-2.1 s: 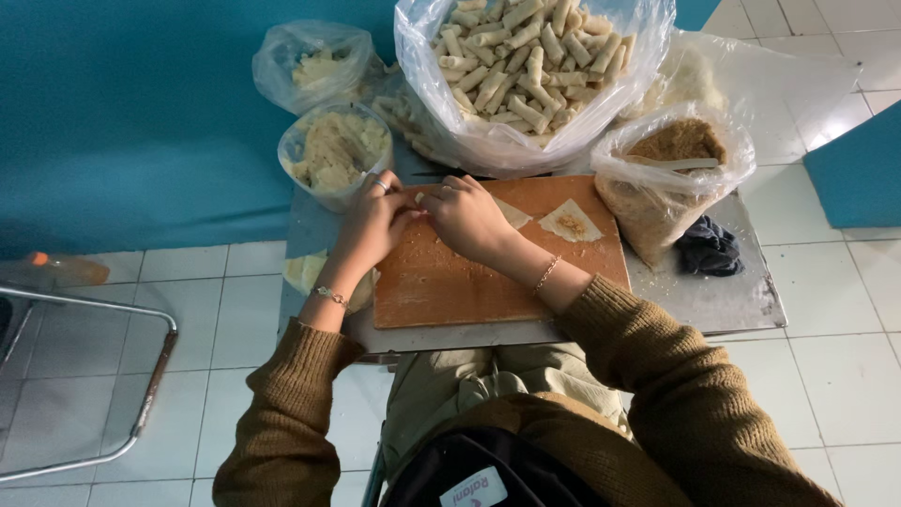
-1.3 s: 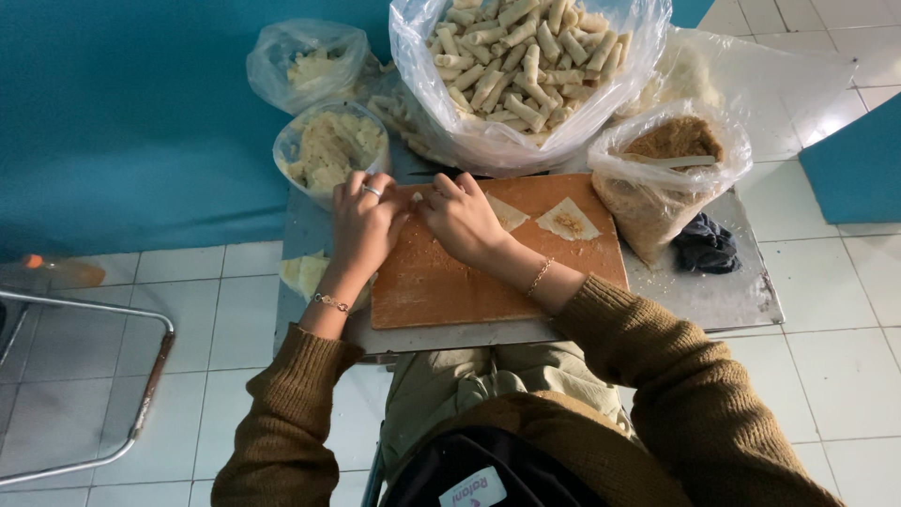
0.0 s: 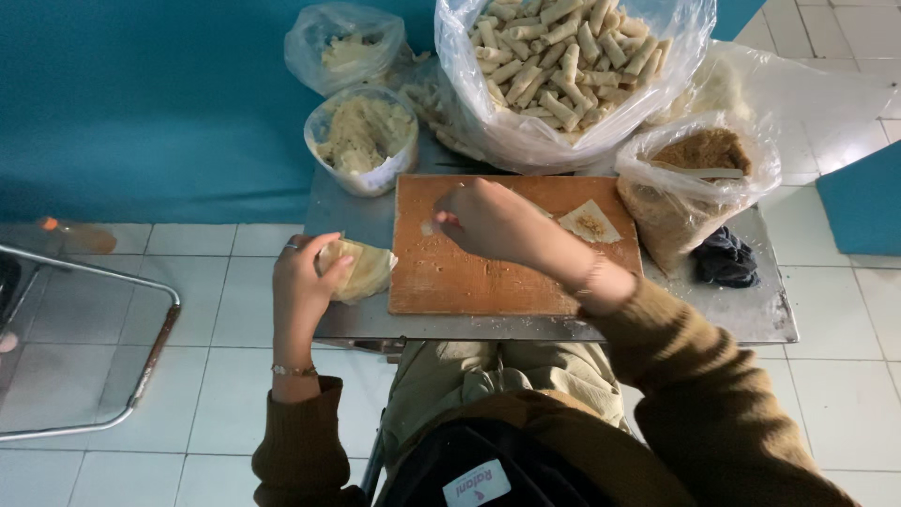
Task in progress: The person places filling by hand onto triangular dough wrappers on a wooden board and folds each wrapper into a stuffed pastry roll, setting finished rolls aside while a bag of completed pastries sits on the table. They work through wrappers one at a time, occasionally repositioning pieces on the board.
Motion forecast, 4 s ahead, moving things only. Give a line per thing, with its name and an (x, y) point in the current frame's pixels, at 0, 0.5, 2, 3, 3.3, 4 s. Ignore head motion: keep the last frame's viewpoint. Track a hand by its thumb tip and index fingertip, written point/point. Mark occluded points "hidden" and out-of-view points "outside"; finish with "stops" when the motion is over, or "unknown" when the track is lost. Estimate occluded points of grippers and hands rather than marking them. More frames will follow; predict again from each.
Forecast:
left hand: (353, 255)/(339, 232) (333, 239)/(326, 220) (508, 209)/(513, 164) (520, 224)/(524, 199) (512, 228)/(520, 197) (506, 208)/(504, 201)
right hand: (434, 221)/(450, 226) (580, 77)/(588, 49) (519, 203)/(522, 163) (519, 229)/(510, 178) (522, 213)/(509, 172) (509, 208)/(512, 195)

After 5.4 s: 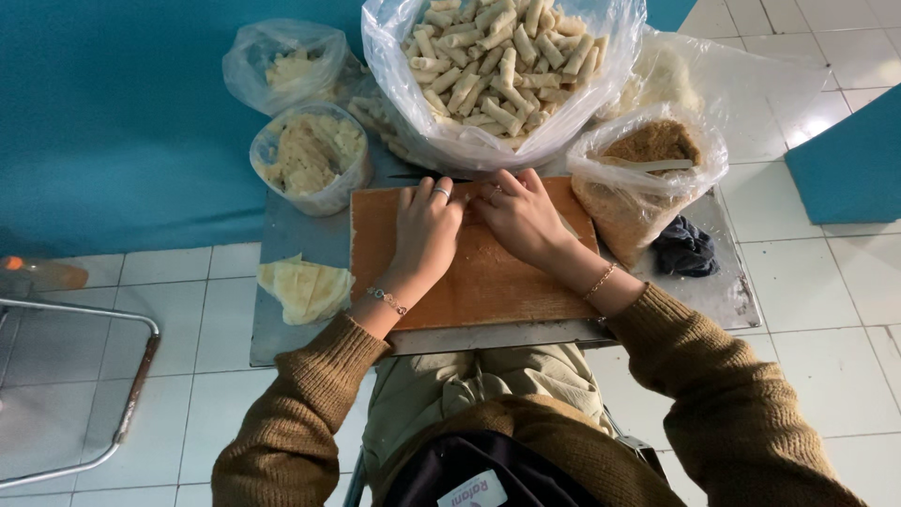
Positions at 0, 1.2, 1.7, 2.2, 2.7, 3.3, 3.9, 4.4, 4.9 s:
dough wrapper with filling: (467, 206) (458, 188) hidden hidden hidden hidden hidden hidden hidden
dough wrapper with filling: (566, 224) (566, 224) (566, 224) (544, 225) (548, 220) (549, 228) (545, 216) stops
left hand: (457, 211)/(455, 210) (436, 215)/(437, 194) (502, 222)/(493, 214) (516, 217)/(515, 217) (535, 209)/(539, 203) (530, 225)/(552, 207) (545, 236)/(558, 230) (544, 226)/(561, 195) (540, 227)/(549, 212)
right hand: (480, 213)/(473, 203) (460, 208)/(459, 177) (544, 90)/(589, 14) (564, 240)/(576, 231) (559, 232)/(569, 213) (559, 221)/(574, 186) (552, 239)/(565, 180) (546, 240)/(554, 195) (551, 230)/(550, 217)

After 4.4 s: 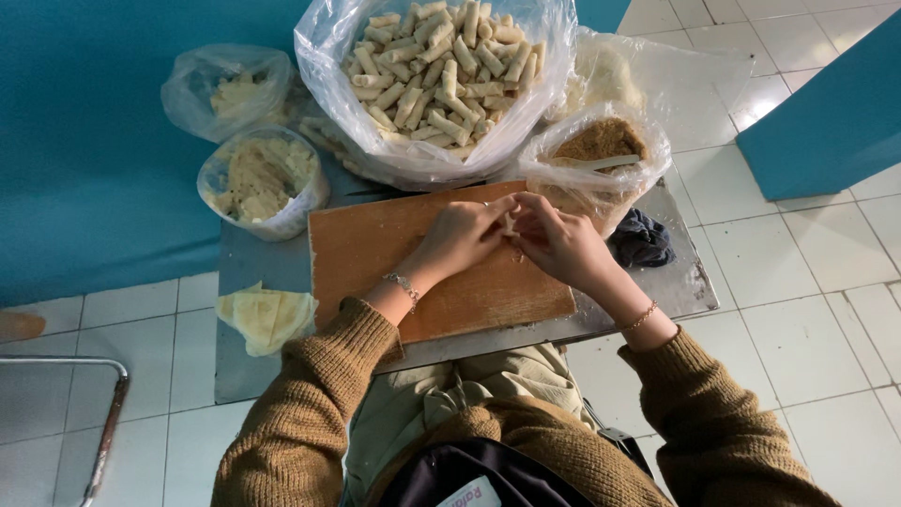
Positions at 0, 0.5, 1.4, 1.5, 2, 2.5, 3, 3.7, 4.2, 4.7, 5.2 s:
dough wrapper with filling: (508, 223) (511, 223) (506, 217) (505, 216) (503, 215) (503, 204) (500, 201) hidden hidden hidden hidden
triangular dough wrapper: hidden hidden hidden hidden hidden hidden hidden (266, 300) (399, 290) (428, 291) (437, 297)
left hand: (510, 228)/(523, 196) (506, 229)/(513, 213) (502, 228)/(499, 220) (498, 229)/(493, 221) (501, 221)/(495, 222) (489, 217)/(495, 199) (335, 267)/(333, 248) (273, 286)/(266, 285) (407, 288)/(402, 268) (437, 311)/(413, 271) (442, 318)/(416, 268)
right hand: (514, 242)/(516, 197) (517, 231)/(516, 219) (509, 235)/(514, 225) (511, 233)/(513, 224) (517, 235)/(515, 219) (521, 231)/(512, 192) (509, 199)/(512, 196) (455, 112)/(446, 47) (416, 324)/(412, 297) (455, 301)/(444, 290) (464, 304)/(448, 295)

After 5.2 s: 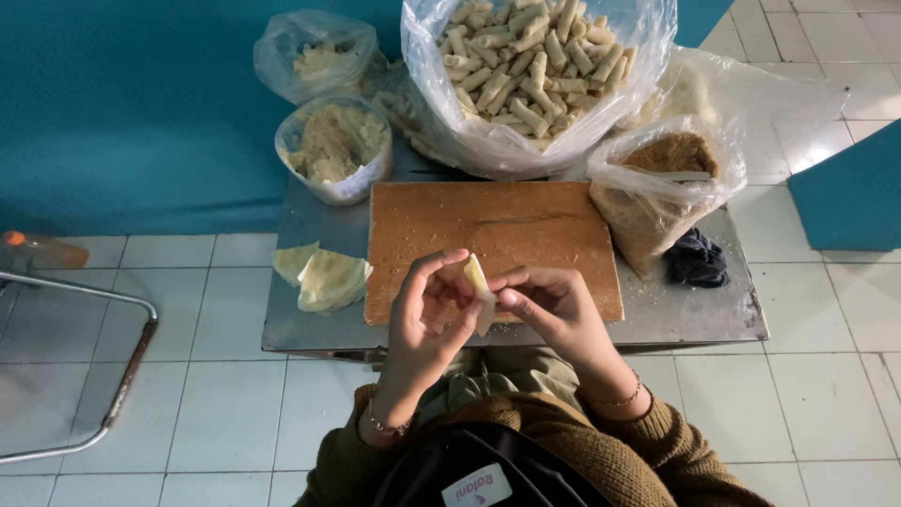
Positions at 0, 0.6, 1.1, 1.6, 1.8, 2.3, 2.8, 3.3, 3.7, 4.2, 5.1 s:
triangular dough wrapper: hidden hidden hidden (506, 314) (505, 316) (515, 292) (587, 237) (566, 296) hidden hidden (569, 301)
triangular dough wrapper: (479, 286) (489, 289) (486, 291) (477, 275) (475, 276) (492, 309) (488, 305) (483, 275) (495, 280) (497, 290) (506, 307)
left hand: (482, 307)/(465, 253) (496, 317)/(485, 267) (478, 301)/(471, 264) (488, 313)/(467, 263) (489, 314)/(468, 263) (487, 325)/(484, 260) (469, 334)/(484, 265) (462, 289)/(458, 243) (494, 308)/(471, 243) (515, 329)/(485, 247) (514, 335)/(506, 259)
right hand: (504, 297)/(488, 287) (502, 313)/(496, 307) (500, 309)/(494, 299) (501, 310)/(494, 290) (509, 308)/(497, 291) (531, 279)/(511, 254) (613, 230)/(607, 199) (599, 309)/(568, 287) (541, 317)/(538, 299) (525, 326)/(517, 310) (545, 273)/(536, 271)

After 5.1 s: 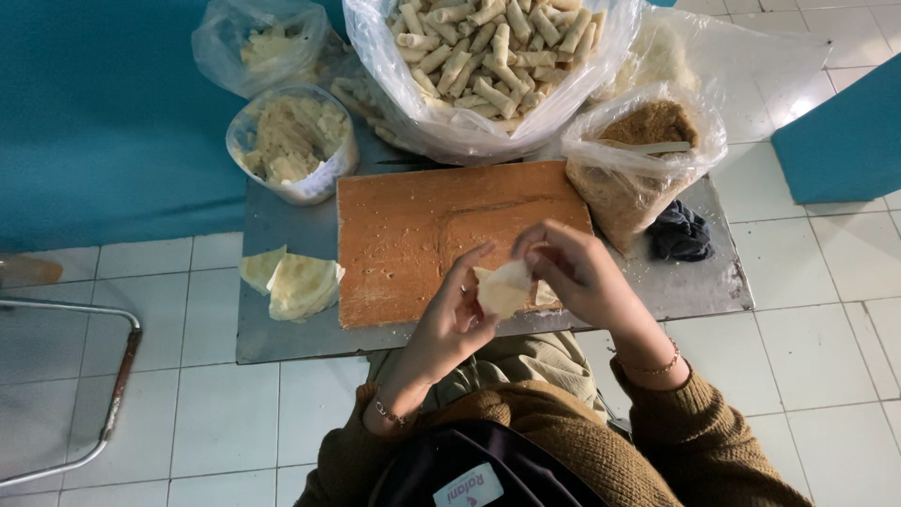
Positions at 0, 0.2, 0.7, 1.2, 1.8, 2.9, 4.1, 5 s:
triangular dough wrapper: (510, 282) (506, 290) (506, 295) (531, 248) (488, 281) stops
triangular dough wrapper: (491, 296) (487, 292) (503, 319) (487, 312) (435, 276) (381, 289) stops
triangular dough wrapper: hidden hidden hidden hidden hidden (277, 262) (459, 277) (466, 287)
left hand: (502, 322)/(488, 245) (500, 300)/(478, 243) (507, 308)/(492, 246) (500, 316)/(493, 261) (443, 271)/(444, 256) (291, 273)/(278, 270) (459, 298)/(455, 269) (478, 317)/(479, 308)
right hand: (528, 257)/(519, 256) (522, 278)/(514, 274) (512, 311)/(498, 291) (542, 231)/(531, 230) (514, 302)/(501, 293) (524, 289)/(510, 266) (490, 278)/(511, 229) (492, 312)/(490, 294)

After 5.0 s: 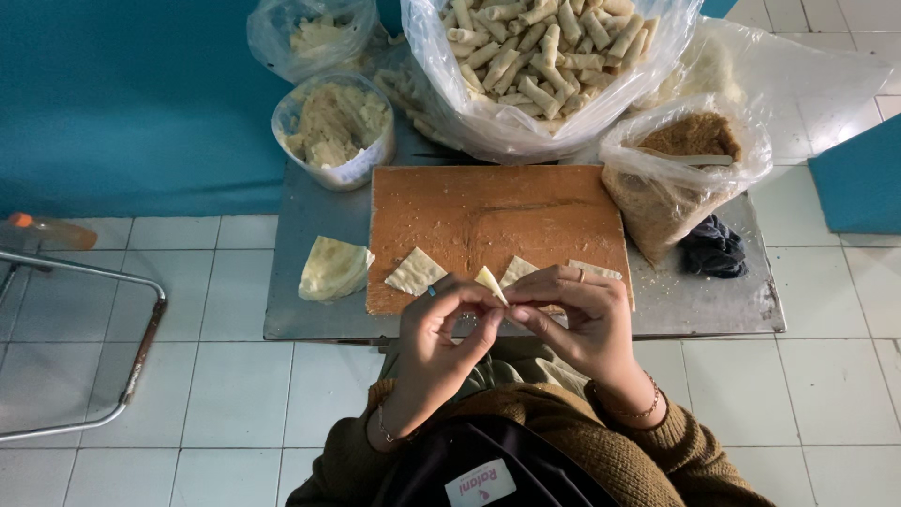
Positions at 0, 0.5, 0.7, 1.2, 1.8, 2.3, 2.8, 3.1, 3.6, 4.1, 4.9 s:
triangular dough wrapper: (490, 284) (502, 294) (501, 294) (506, 297) (503, 294) (510, 315) (453, 267) (453, 219) (472, 226) stops
triangular dough wrapper: hidden hidden hidden hidden hidden (538, 302) (571, 256) (580, 247) (593, 171) (536, 213) (568, 194)
left hand: (499, 316)/(501, 306) (511, 340)/(503, 331) (511, 344)/(502, 334) (520, 329)/(506, 322) (525, 329)/(505, 325) (490, 321)/(486, 324) (416, 275)/(412, 272) (460, 219)/(443, 200) (448, 205)/(448, 192) (445, 226)/(439, 227) (381, 259)/(377, 262)
right hand: (514, 312)/(513, 294) (520, 315)/(519, 298) (527, 311)/(521, 304) (528, 326)/(522, 318) (522, 326)/(520, 315) (567, 285)/(559, 294) (610, 235)/(592, 229) (613, 230)/(606, 221) (598, 179)/(606, 154) (520, 218)/(508, 199) (359, 134)/(347, 104)

